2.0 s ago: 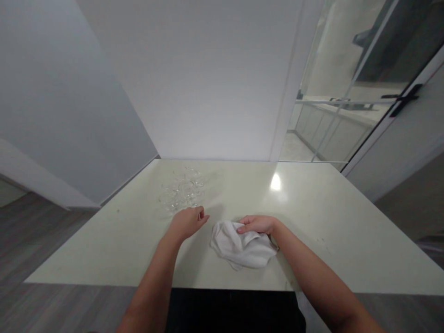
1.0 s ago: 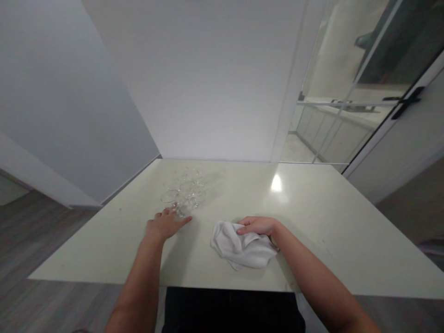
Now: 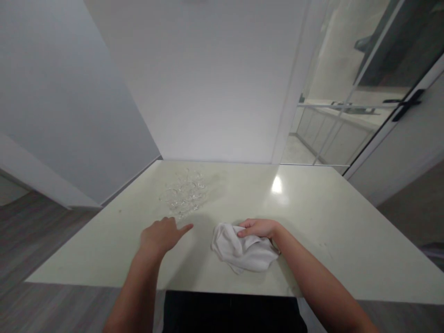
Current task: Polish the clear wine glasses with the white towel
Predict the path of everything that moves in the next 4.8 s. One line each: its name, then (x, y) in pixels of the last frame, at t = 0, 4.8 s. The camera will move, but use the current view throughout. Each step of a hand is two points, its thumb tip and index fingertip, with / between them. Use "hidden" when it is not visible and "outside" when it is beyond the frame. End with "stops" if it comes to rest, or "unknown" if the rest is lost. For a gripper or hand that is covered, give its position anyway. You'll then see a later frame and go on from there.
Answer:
clear wine glass: (161, 227) (191, 194)
left hand: (193, 225)/(176, 227) (200, 196)/(200, 196)

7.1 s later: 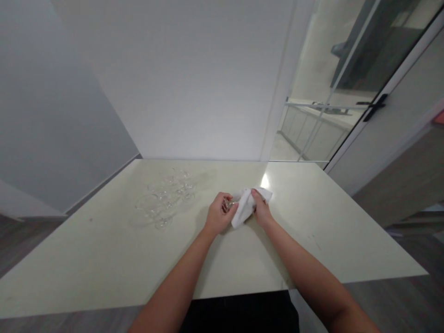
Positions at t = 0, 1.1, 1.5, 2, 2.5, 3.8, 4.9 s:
white towel: (246, 206) (239, 216) (245, 211) (242, 211) (242, 213) hidden (245, 211)
clear wine glass: (235, 203) (228, 208) (234, 208) (230, 204) (232, 204) (235, 206) (239, 203)
left hand: (236, 205)/(232, 202) (219, 192)/(228, 204) (237, 209)/(239, 208) (233, 203)/(231, 203) (230, 201)/(228, 204) (236, 205)/(233, 203) (238, 201)/(239, 205)
right hand: (251, 192)/(250, 192) (239, 204)/(242, 199) (251, 192)/(248, 195) (252, 193)/(248, 195) (247, 196)/(246, 197) unknown

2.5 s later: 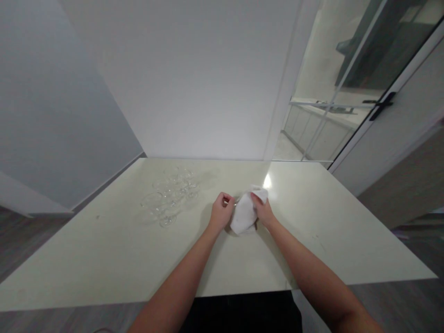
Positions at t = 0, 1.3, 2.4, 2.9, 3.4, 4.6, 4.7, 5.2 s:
white towel: (245, 212) hidden (248, 210) (246, 214) (249, 215) (254, 226) stops
clear wine glass: (235, 203) (238, 205) (242, 202) (238, 203) (239, 204) (241, 216) stops
left hand: (233, 200)/(231, 203) (239, 204)/(237, 202) (242, 200)/(243, 204) (243, 203)/(241, 206) (242, 201)/(242, 210) (247, 216)/(237, 214) (247, 213)/(240, 209) (242, 206)/(239, 209)

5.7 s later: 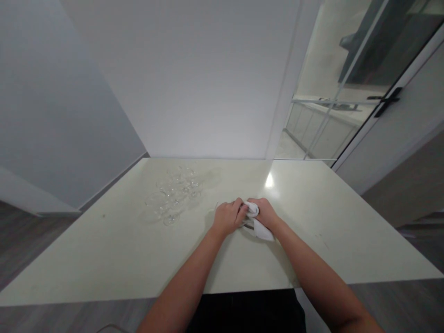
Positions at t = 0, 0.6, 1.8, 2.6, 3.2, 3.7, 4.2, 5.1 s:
white towel: (257, 223) (257, 223) (255, 226) (257, 223) (257, 226) (256, 207) (256, 213) (249, 199)
clear wine glass: (244, 211) (242, 210) (243, 209) (245, 209) (245, 209) (233, 201) (237, 200) (213, 194)
left hand: (247, 208)/(242, 207) (249, 210)/(243, 201) (246, 206)/(243, 206) (252, 211)/(247, 204) (251, 209)/(245, 204) (238, 198)/(234, 193) (244, 201)/(239, 194) (213, 188)/(216, 187)
right hand: (245, 212)/(249, 214) (246, 208)/(246, 210) (244, 211)/(242, 213) (249, 210)/(252, 211) (245, 216)/(242, 213) (252, 201)/(251, 200) (254, 195)/(253, 194) (272, 193)/(255, 188)

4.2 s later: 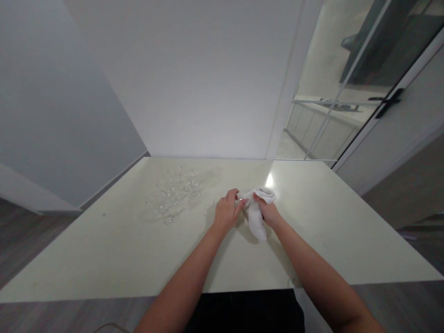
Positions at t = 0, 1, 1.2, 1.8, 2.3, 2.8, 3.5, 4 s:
white towel: (256, 212) (249, 199) (241, 209) (243, 220) (242, 224) (241, 227) (246, 206) (245, 224)
clear wine glass: (237, 199) (214, 193) (226, 194) (236, 197) (239, 197) (237, 195) (220, 188) (245, 205)
left hand: (244, 201)/(239, 193) (213, 187)/(216, 186) (226, 195)/(232, 189) (241, 195)/(238, 188) (242, 195)/(237, 188) (238, 193)/(236, 187) (226, 187)/(219, 181) (255, 216)/(249, 194)
right hand: (254, 194)/(253, 193) (272, 192)/(255, 187) (240, 210)/(233, 206) (238, 213)/(238, 210) unknown

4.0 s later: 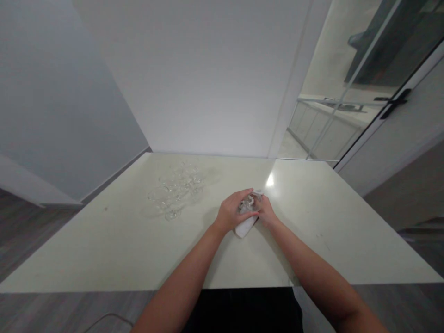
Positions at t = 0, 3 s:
white towel: (246, 222) (252, 231)
clear wine glass: (247, 203) (280, 176)
left hand: (257, 215)/(252, 192) (266, 201)/(263, 191)
right hand: (249, 196)/(247, 198) (243, 209)/(241, 208)

